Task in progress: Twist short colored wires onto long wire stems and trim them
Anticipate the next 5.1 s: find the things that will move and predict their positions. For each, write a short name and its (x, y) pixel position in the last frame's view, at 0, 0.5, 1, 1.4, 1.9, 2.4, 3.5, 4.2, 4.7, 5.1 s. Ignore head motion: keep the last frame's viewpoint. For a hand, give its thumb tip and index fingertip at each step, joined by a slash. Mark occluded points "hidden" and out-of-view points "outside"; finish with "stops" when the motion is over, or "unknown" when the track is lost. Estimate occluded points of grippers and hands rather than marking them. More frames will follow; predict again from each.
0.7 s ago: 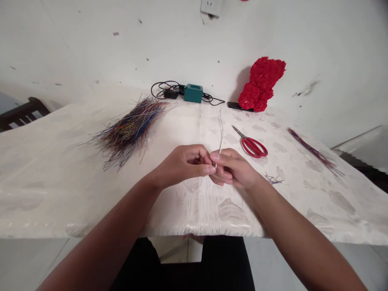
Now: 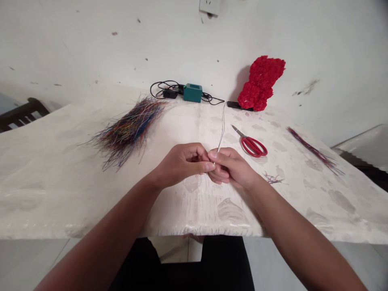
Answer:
bunch of long white wire stems: (221, 138) (219, 139) (220, 139) (217, 140) (221, 137) (210, 140) (193, 139) (187, 138) (183, 144) (184, 148)
left hand: (213, 167)/(205, 166) (214, 173)/(203, 169) (213, 175)/(198, 169) (213, 179)/(196, 171) (213, 170)/(202, 168) (211, 157)/(212, 160) (207, 155)/(204, 167) (198, 140)/(197, 156) (189, 132)/(186, 146) (178, 124)/(181, 140)
right hand: (211, 153)/(222, 172) (208, 157)/(219, 174) (208, 160)/(222, 178) (207, 165)/(223, 182) (204, 157)/(218, 173) (198, 174)/(213, 187) (196, 187)/(212, 196) (195, 188)/(211, 197) (195, 199)/(212, 206) (200, 205)/(219, 209)

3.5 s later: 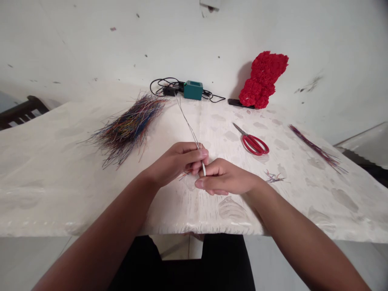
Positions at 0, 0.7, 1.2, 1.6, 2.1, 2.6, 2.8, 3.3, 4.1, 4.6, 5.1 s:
bunch of long white wire stems: (194, 136) (187, 136) (183, 141) (184, 146) (186, 156) (188, 161) (188, 160) (203, 152) (241, 124) (230, 126) (229, 126)
left hand: (208, 152)/(205, 165) (199, 137)/(197, 153) (190, 129)/(187, 144) (179, 121)/(181, 137) (164, 118)/(166, 131) (157, 119)/(158, 128) (158, 120)/(158, 128) (156, 118)/(172, 121) (207, 152)/(209, 159) (210, 159)/(207, 168) (210, 156)/(215, 165)
right hand: (197, 185)/(213, 194) (195, 186)/(212, 195) (195, 197)/(213, 204) (200, 203)/(221, 208) (204, 211)/(224, 213) (208, 217)/(227, 219) (209, 215)/(227, 217) (208, 202)/(227, 208) (210, 140)/(216, 162) (208, 145)/(214, 163) (209, 144)/(221, 165)

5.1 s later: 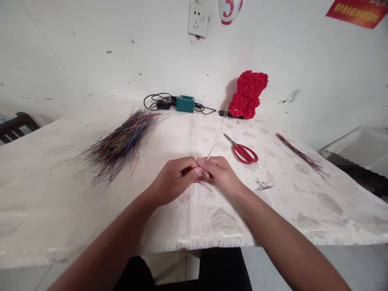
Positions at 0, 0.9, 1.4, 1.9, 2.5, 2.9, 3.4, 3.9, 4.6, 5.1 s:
bunch of long white wire stems: (216, 141) (213, 142) (210, 144) (208, 144) (217, 139) (217, 139) (217, 142) (219, 138) (221, 136) (222, 132)
left hand: (200, 169)/(205, 177) (200, 174)/(196, 179) (203, 182)/(193, 181) (202, 185)/(188, 180) (200, 171)/(197, 176) (197, 170)/(198, 177) (195, 173)/(189, 180) (197, 176)/(191, 183) (202, 169)/(197, 175) (204, 163)/(196, 175)
right hand: (198, 158)/(211, 177) (200, 159)/(212, 178) (198, 163)/(209, 181) (196, 167)/(208, 184) (198, 157)/(209, 176) (197, 157)/(208, 177) (198, 155)/(209, 175) (208, 144)/(220, 163) (206, 151)/(217, 166) (207, 149)/(215, 166)

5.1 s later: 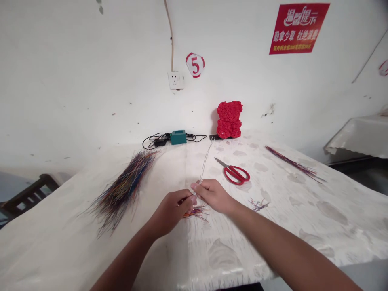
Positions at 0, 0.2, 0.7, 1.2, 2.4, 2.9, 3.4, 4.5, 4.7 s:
bunch of long white wire stems: (204, 165) (207, 165) (203, 174) (205, 175) (199, 182) (197, 185) (200, 183) (208, 171) (208, 172)
left hand: (194, 197)/(189, 210) (192, 196)/(190, 211) (188, 203)/(186, 218) (185, 206)/(184, 222) (187, 210)/(195, 223) (187, 214)/(182, 231) (187, 213)/(181, 230) (189, 202)/(186, 211) (189, 203)/(186, 212)
right hand: (192, 184)/(204, 198) (194, 182)/(207, 198) (194, 184)/(207, 199) (196, 180)/(209, 197) (191, 189)/(207, 206) (189, 193)/(205, 209) (190, 191)/(207, 207) (196, 181)/(206, 196) (195, 181)/(206, 196)

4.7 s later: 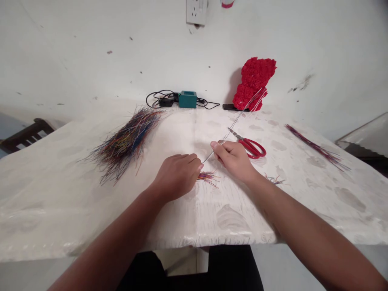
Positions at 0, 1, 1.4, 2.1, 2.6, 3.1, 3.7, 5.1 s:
bunch of long white wire stems: (228, 134) (222, 146) (214, 165) (217, 174) (216, 174) (216, 176) (216, 175) (222, 182)
left hand: (199, 166)/(194, 174) (200, 172)/(192, 180) (193, 199)/(184, 212) (199, 216)/(186, 234) (198, 217)/(182, 235) (196, 217)/(181, 235) (196, 217)/(181, 233) (216, 220)/(209, 240)
right hand: (211, 143)/(221, 161) (226, 130)/(232, 149) (224, 133)/(232, 150) (226, 131)/(232, 149) (228, 130)/(236, 147) (226, 132)/(238, 147) (227, 132)/(237, 147) (224, 145)/(230, 153)

